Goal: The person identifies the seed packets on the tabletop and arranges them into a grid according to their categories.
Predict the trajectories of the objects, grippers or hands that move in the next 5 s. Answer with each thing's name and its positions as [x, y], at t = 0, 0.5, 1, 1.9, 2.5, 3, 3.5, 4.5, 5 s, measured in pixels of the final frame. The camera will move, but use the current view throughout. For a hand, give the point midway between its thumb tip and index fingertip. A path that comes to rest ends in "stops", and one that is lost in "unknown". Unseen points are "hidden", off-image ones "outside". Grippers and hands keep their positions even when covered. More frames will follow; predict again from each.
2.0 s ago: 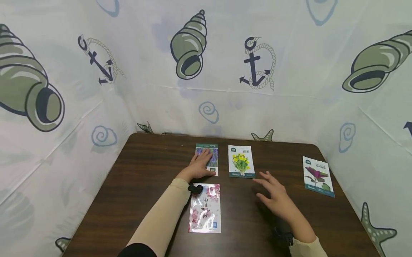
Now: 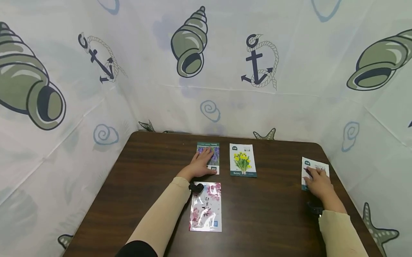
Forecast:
white seed packet with purple vegetable picture: [316, 176] [309, 181] [301, 186] [290, 195] [274, 205] [260, 209] [253, 211] [242, 213] [242, 212]
right hand: [302, 173] [294, 176] [285, 181] [275, 191] [260, 200] [249, 204] [245, 206] [235, 212] [236, 212]

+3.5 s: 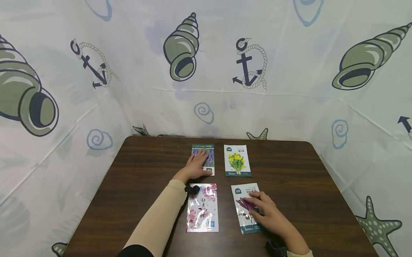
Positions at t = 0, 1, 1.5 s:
white seed packet with purple vegetable picture: [248, 208] [238, 211] [238, 210]
right hand: [241, 205] [231, 211] [232, 211]

